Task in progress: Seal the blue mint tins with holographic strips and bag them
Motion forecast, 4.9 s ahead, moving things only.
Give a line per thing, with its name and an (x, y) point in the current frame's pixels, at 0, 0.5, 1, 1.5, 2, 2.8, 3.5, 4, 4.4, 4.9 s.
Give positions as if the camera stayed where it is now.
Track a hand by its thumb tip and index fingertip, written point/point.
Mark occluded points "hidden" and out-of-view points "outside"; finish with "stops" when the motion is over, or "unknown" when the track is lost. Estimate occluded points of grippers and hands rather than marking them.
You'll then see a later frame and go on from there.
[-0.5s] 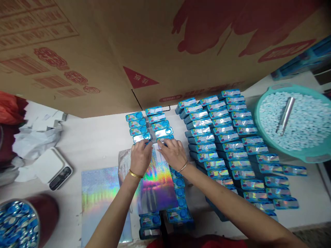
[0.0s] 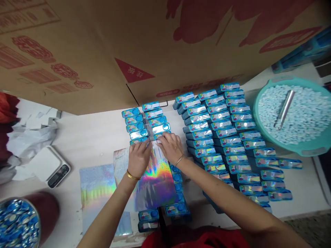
holographic seal strip: hidden (152, 144) (160, 118) (159, 120) stops
holographic seal strip: hidden hidden hidden hidden hidden (148, 156) (164, 127) stops
left hand: (150, 149)/(154, 144) (145, 151)/(140, 152) (154, 118)/(153, 122) (156, 120)/(147, 116) (142, 130)/(145, 128) (146, 168)/(146, 169) (158, 127)/(157, 130) (160, 127)/(149, 122) (139, 140)/(142, 137) (137, 151)/(139, 146)
right hand: (157, 144)/(158, 140) (169, 142)/(161, 139) (168, 115)/(169, 122) (167, 118)/(167, 115) (156, 138)/(154, 128) (154, 147)/(148, 137) (174, 123)/(173, 128) (172, 127)/(168, 126) (151, 155)/(147, 145) (150, 158)/(146, 149)

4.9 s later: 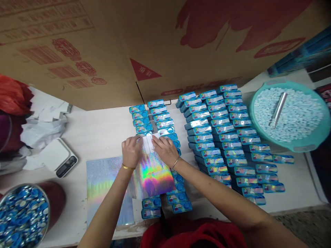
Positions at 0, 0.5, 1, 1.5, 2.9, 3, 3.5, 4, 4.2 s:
holographic sticker sheet with peeled edge: (151, 167) (149, 165) (149, 165) (149, 165) (153, 175) stops
holographic seal strip: hidden (151, 146) (170, 129) (167, 129) stops
holographic seal strip: hidden hidden hidden hidden hidden hidden (153, 153) (174, 136) (173, 136)
left hand: (142, 143)/(144, 139) (144, 154)/(137, 155) (164, 129)/(164, 130) (165, 129)/(154, 122) (139, 156)/(143, 154) (141, 164)/(143, 162) (148, 153)/(143, 156) (167, 136)/(166, 140) (168, 137)/(166, 140)
right hand: (154, 149)/(150, 141) (163, 146)/(156, 144) (178, 126)/(178, 130) (177, 128)/(173, 126) (145, 154)/(141, 144) (145, 154)/(141, 143) (160, 153)/(160, 157) (183, 133)/(183, 137) (183, 133)/(182, 138)

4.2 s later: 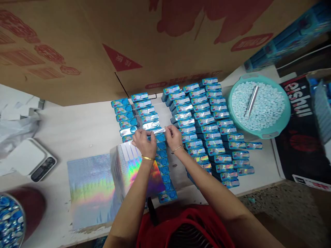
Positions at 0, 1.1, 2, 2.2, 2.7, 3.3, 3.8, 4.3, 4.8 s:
holographic sticker sheet with peeled edge: (137, 169) (139, 171) (134, 176) (134, 172) (134, 172) (134, 172) (137, 172) (132, 175) (133, 175)
holographic seal strip: hidden hidden (122, 170) (137, 160) (160, 139) (158, 138) (158, 142) (158, 142) hidden
left hand: (152, 132)/(151, 135) (116, 151)/(118, 146) (109, 180)/(105, 183) (129, 162)/(127, 165) (155, 140)/(155, 143) (156, 138)/(147, 133) (115, 152)/(118, 146) (115, 167)/(118, 164) (123, 177)/(120, 179)
right hand: (166, 128)/(166, 133) (129, 155)/(120, 150) (131, 162)/(125, 155) (142, 162)/(144, 166) (168, 136)/(167, 141) (169, 144)/(164, 136) (122, 161)/(116, 151) (123, 163)/(118, 151) (136, 177)/(139, 178)

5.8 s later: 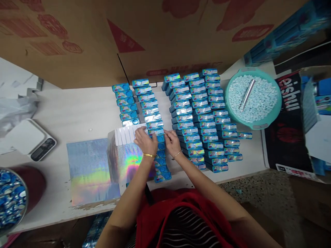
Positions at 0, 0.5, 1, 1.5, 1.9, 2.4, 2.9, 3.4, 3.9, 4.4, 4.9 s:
holographic sticker sheet with peeled edge: (130, 154) (132, 156) (135, 142) (147, 123) (144, 120) (147, 119) (147, 119) (147, 119) (141, 115) (144, 115) (143, 111)
holographic seal strip: hidden hidden hidden hidden (134, 134) (161, 152) (161, 146) (159, 146) hidden hidden hidden
left hand: (153, 132)/(146, 127) (112, 133)/(112, 129) (108, 122)/(113, 120) (128, 105)/(132, 103) (130, 138)/(127, 140) (158, 152)/(156, 154) (156, 147)/(156, 149) (156, 147)/(147, 142) (112, 94)/(113, 88) (117, 96)/(119, 95) (118, 91)/(118, 90)
right hand: (166, 134)/(162, 130) (131, 136)/(127, 129) (115, 118)/(120, 122) (132, 96)/(135, 101) (133, 95)/(132, 92) (169, 150)/(169, 154) (169, 144)/(166, 146) (169, 153)/(162, 146) (131, 99)/(125, 94) (127, 101)/(122, 93) (128, 94)/(123, 84)

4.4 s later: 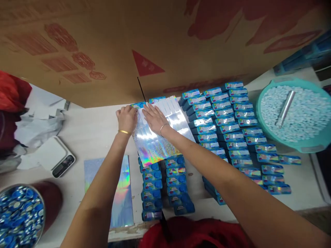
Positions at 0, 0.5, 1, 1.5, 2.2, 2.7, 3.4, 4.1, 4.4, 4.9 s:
holographic sticker sheet with peeled edge: (162, 132) (161, 128) (162, 128) (159, 126) (159, 126) (159, 126) (161, 130) (159, 129) (161, 127) (161, 127)
holographic seal strip: hidden hidden hidden (162, 146) (183, 161) (178, 160) hidden hidden hidden hidden
holographic seal strip: hidden hidden hidden hidden hidden hidden hidden (127, 127) (156, 172) (190, 201)
left hand: (136, 114)/(138, 112) (138, 110)/(138, 109) (138, 115)/(140, 115) (156, 149)/(151, 151) (176, 162)/(176, 164) (174, 160)/(163, 155) (127, 113)/(129, 114) (130, 137)/(128, 138) (150, 178)/(145, 179) (187, 203)/(181, 202)
right hand: (146, 119)/(141, 111) (147, 113)/(142, 103) (146, 111)/(141, 103) (176, 136)/(164, 138) (192, 160)/(192, 167) (192, 168)/(183, 160) (141, 120)/(133, 113) (140, 119)/(132, 110) (171, 166)/(162, 167) (204, 201)/(195, 199)

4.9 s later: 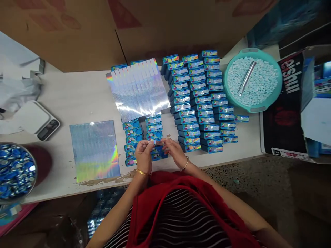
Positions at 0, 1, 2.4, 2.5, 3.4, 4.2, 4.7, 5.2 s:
holographic sticker sheet with peeled edge: (139, 90) (139, 90) (139, 95) (138, 97) (139, 91) (139, 91) (133, 91) (108, 92)
holographic seal strip: (157, 142) (156, 135) hidden hidden hidden hidden hidden hidden
holographic seal strip: hidden hidden hidden (90, 67) (160, 146) (155, 141) (145, 134) (145, 134)
left hand: (153, 141)/(150, 144) (153, 136)/(148, 133) (107, 86)/(109, 86) (108, 94)/(108, 95) (154, 144)/(153, 145) (152, 140)/(142, 137) (112, 97)/(105, 100) (77, 90)/(67, 99)
right hand: (166, 139)/(163, 143) (167, 133)/(165, 128) (118, 87)/(113, 83) (118, 87)/(113, 82) (166, 141)/(165, 140) (164, 143)/(159, 140) (146, 103)/(145, 92) (94, 102)/(70, 52)

